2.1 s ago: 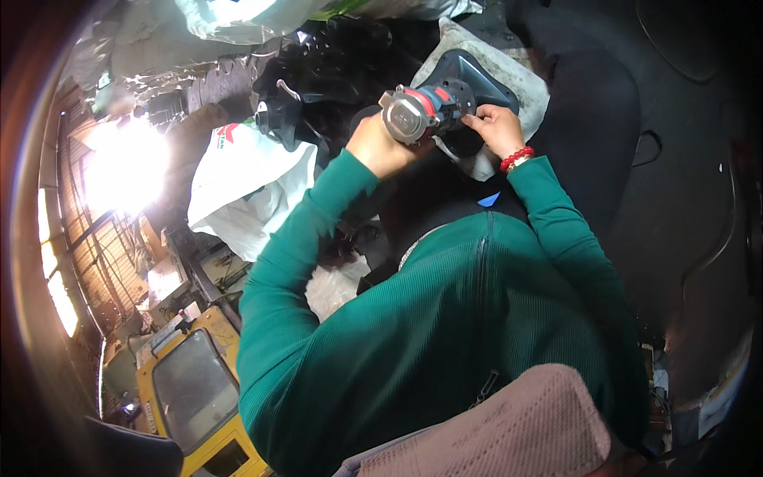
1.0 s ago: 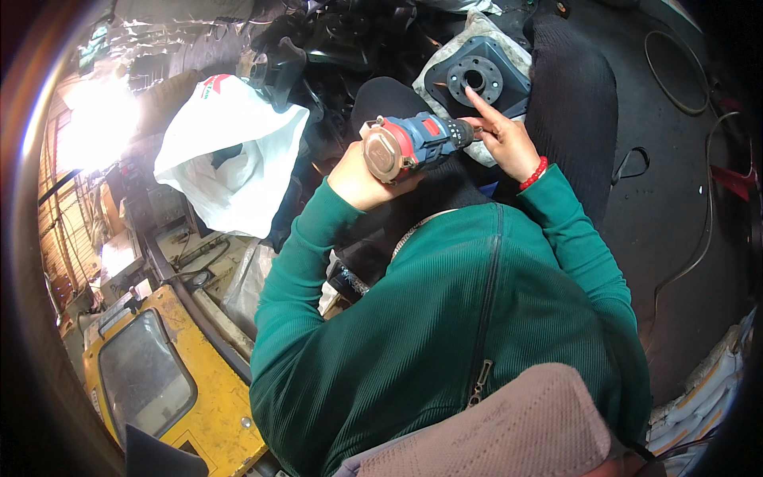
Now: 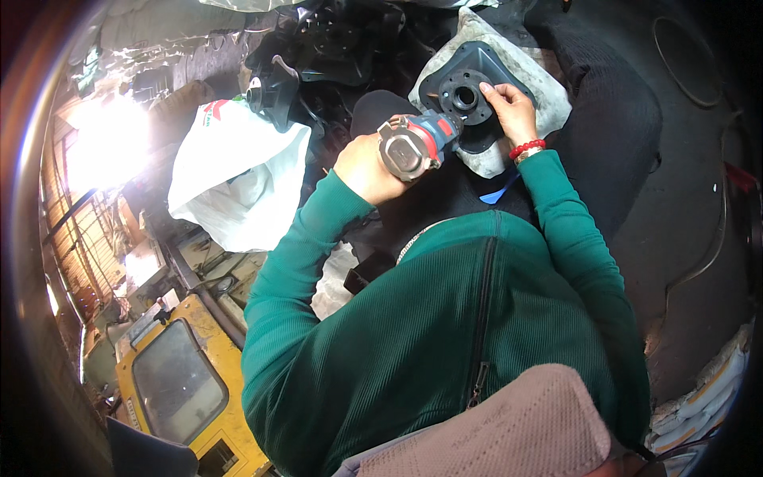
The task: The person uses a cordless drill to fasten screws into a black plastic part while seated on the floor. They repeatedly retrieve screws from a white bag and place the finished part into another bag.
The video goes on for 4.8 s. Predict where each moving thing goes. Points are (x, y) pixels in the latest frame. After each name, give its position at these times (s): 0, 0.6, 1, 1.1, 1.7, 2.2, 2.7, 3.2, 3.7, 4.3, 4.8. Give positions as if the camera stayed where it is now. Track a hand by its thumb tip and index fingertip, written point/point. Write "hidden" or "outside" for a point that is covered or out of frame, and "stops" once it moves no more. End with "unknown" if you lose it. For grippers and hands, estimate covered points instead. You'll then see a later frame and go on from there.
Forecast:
blue and red cordless drill: (417, 142) (428, 152) (416, 137) (414, 150) (421, 182) (436, 187) (402, 118) (411, 89) (425, 103) (423, 211) (387, 233)
black plastic horn with flange: (471, 91) (476, 91) (471, 93) (469, 92) (469, 92) (469, 92) (472, 90) (477, 92) (478, 91) (470, 94) (333, 104)
left hand: (416, 170)/(409, 145) (421, 171)/(424, 129) (424, 169)/(419, 139) (425, 179)/(427, 148) (433, 213)/(423, 163) (432, 211)/(432, 162) (414, 150)/(406, 118) (416, 120)/(406, 96) (417, 123)/(420, 82) (434, 220)/(430, 180) (338, 172)/(326, 148)
right hand: (482, 88)/(489, 94) (482, 95)/(486, 106) (490, 89)/(493, 88) (522, 104)/(520, 83) (501, 121)/(494, 84) (491, 114)/(491, 94) (505, 68)/(499, 58) (478, 63)/(470, 67) (482, 70)/(475, 75) (475, 68)/(482, 72) (342, 93)/(335, 93)

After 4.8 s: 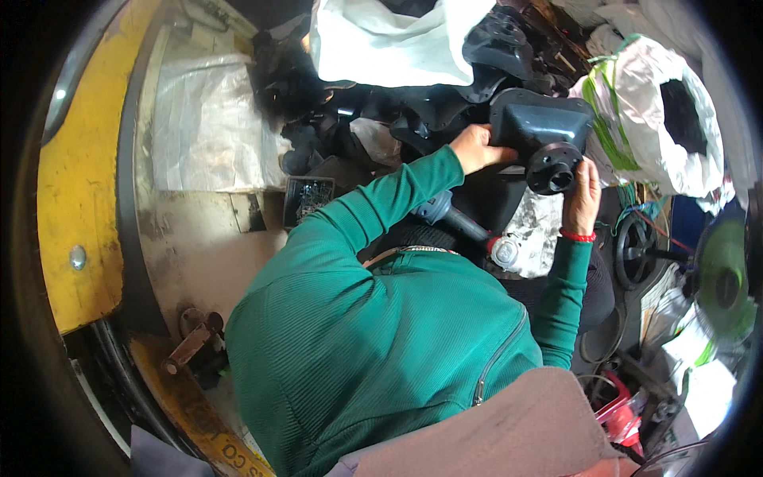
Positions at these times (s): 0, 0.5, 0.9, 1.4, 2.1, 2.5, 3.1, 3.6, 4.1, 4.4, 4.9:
black plastic horn with flange: (540, 134) (514, 56) stops
black plastic horn: hidden hidden hidden hidden hidden hidden outside (557, 228) (543, 232) stops
round black flange with holes: hidden hidden hidden hidden (698, 209) (674, 257) (630, 317) (610, 279) (557, 235) (553, 231) (556, 239)
left hand: (512, 161)/(516, 137) (412, 128)/(406, 123) (434, 69)/(437, 67) (402, 21)/(395, 18) (437, 29)/(426, 24) (423, 27)/(413, 23) outside (574, 197)/(565, 194) (492, 143)/(501, 118) (279, 197)/(270, 207) (326, 206)/(318, 180)
right hand: (581, 167)/(576, 157) (655, 180)/(658, 171) (656, 147)/(658, 148) (647, 116)/(650, 112) (702, 230)/(707, 231) (602, 377)/(601, 370) (628, 333)/(629, 321) (603, 288)/(608, 286) (556, 235)/(567, 231) (558, 231)/(569, 225) (583, 230)/(590, 226)

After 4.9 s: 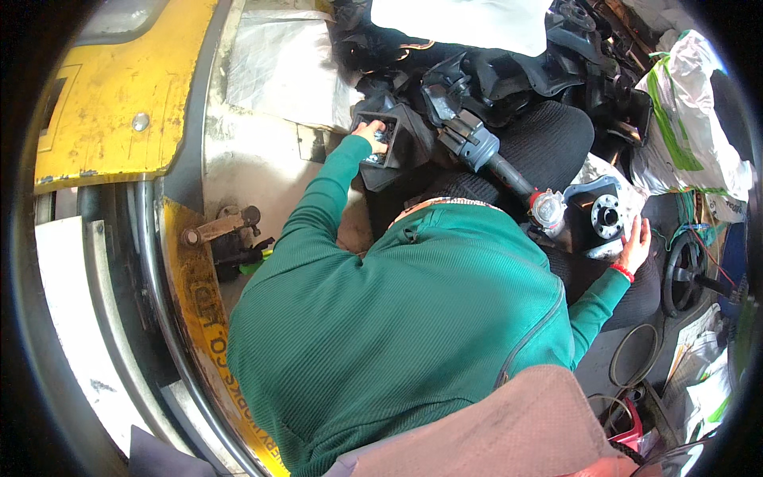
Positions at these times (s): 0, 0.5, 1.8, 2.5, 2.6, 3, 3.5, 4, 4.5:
blue and red cordless drill: (505, 174) (505, 174) (505, 174) (505, 174) (505, 174) (548, 195) (585, 166) (587, 179) (598, 167)
handful of silver screws: hidden hidden (576, 221) hidden hidden hidden (606, 209) (600, 207) hidden
left hand: (385, 152)/(381, 128) (389, 140)/(386, 131) (581, 221)/(587, 217) (595, 212)/(594, 209) (595, 210)/(595, 204) (527, 195)/(547, 184) (563, 193)/(601, 173) (566, 200)/(605, 178) (581, 188)/(599, 168)
right hand: (637, 219)/(644, 219) (654, 224)/(653, 222) (601, 202)/(592, 188) (584, 214)/(581, 205) (586, 211)/(584, 202) (616, 221)/(613, 217) (613, 218)/(608, 212) (608, 214)/(603, 209) (602, 243)/(597, 231)

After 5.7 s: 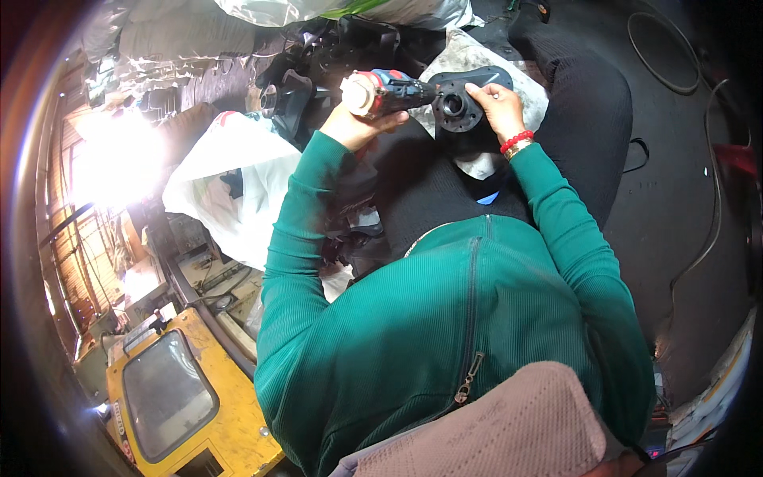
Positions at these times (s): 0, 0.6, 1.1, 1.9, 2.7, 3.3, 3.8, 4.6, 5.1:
blue and red cordless drill: (384, 94) (394, 91) (407, 82) (406, 159) (408, 186) (413, 195) (413, 201) (376, 174) (378, 149)
handful of silver screws: hidden hidden hidden (518, 112) (515, 157) (507, 158) (506, 161) hidden hidden
left hand: (403, 119)/(398, 86) (406, 122)/(399, 89) (410, 122)/(408, 100) (425, 177)/(421, 137) (428, 210)/(426, 167) (430, 218)/(429, 175) (425, 222)/(425, 175) (403, 202)/(395, 167) (403, 185)/(396, 153)
right hand: (467, 87)/(476, 102) (470, 88)/(484, 99) (478, 99)/(491, 108) (522, 89)/(507, 82) (514, 136)/(496, 120) (506, 133)/(489, 121) (504, 133)/(488, 121) (486, 85)/(488, 88) (474, 80)/(473, 87)

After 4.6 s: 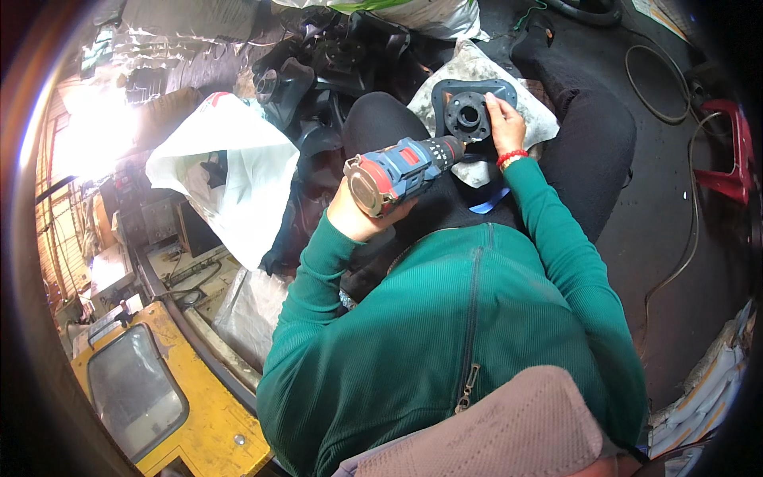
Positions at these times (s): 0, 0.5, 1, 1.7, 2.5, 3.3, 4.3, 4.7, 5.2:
blue and red cordless drill: (399, 171) (402, 154) (425, 144) (440, 135) (454, 141) (455, 120) (435, 116) (435, 116) (442, 92)
left hand: (409, 205)/(406, 168) (410, 188)/(406, 154) (424, 177)/(421, 140) (434, 161)/(433, 131) (440, 159)/(453, 119) (432, 134)/(443, 107) (429, 145)/(428, 124) (425, 144)/(427, 122) (427, 123)/(431, 104)
right hand: (490, 100)/(490, 103) (479, 94)/(475, 101) (475, 95)/(470, 103) (473, 98)/(467, 106) (478, 105)/(481, 125) (476, 102)/(478, 126) (476, 101)/(472, 116) (473, 102)/(469, 115) (474, 96)/(472, 118)

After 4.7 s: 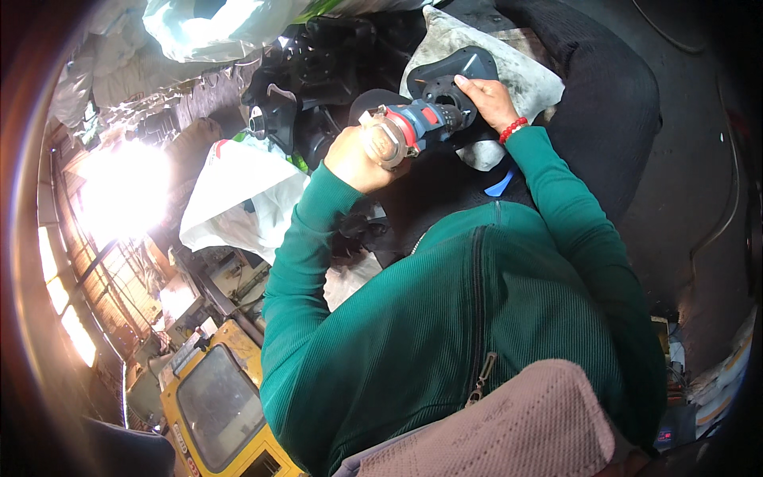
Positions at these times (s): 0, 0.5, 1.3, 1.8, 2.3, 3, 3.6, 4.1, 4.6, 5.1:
blue and red cordless drill: (408, 128) (406, 100) (400, 101) (406, 99) (403, 106) (398, 182) (395, 155) (396, 143) (410, 131) (426, 117)
round black flange with holes: (448, 101) (450, 104) (446, 103) (450, 102) (457, 100) (460, 97) (471, 99) (465, 100) (466, 98) (463, 92)
left hand: (404, 161)/(401, 136) (399, 141)/(400, 116) (400, 143)/(399, 116) (404, 141)/(402, 111) (403, 146)/(409, 114) (405, 207)/(394, 165) (395, 175)/(390, 142) (394, 171)/(391, 140) unknown
right hand: (458, 81)/(459, 92) (454, 76)/(463, 97) (450, 76)/(467, 99) (455, 74)/(468, 95) (460, 71)/(468, 91) (492, 73)/(488, 88) (484, 74)/(479, 76) (480, 78)/(482, 90) (479, 77)/(473, 78) (475, 77)/(474, 87)

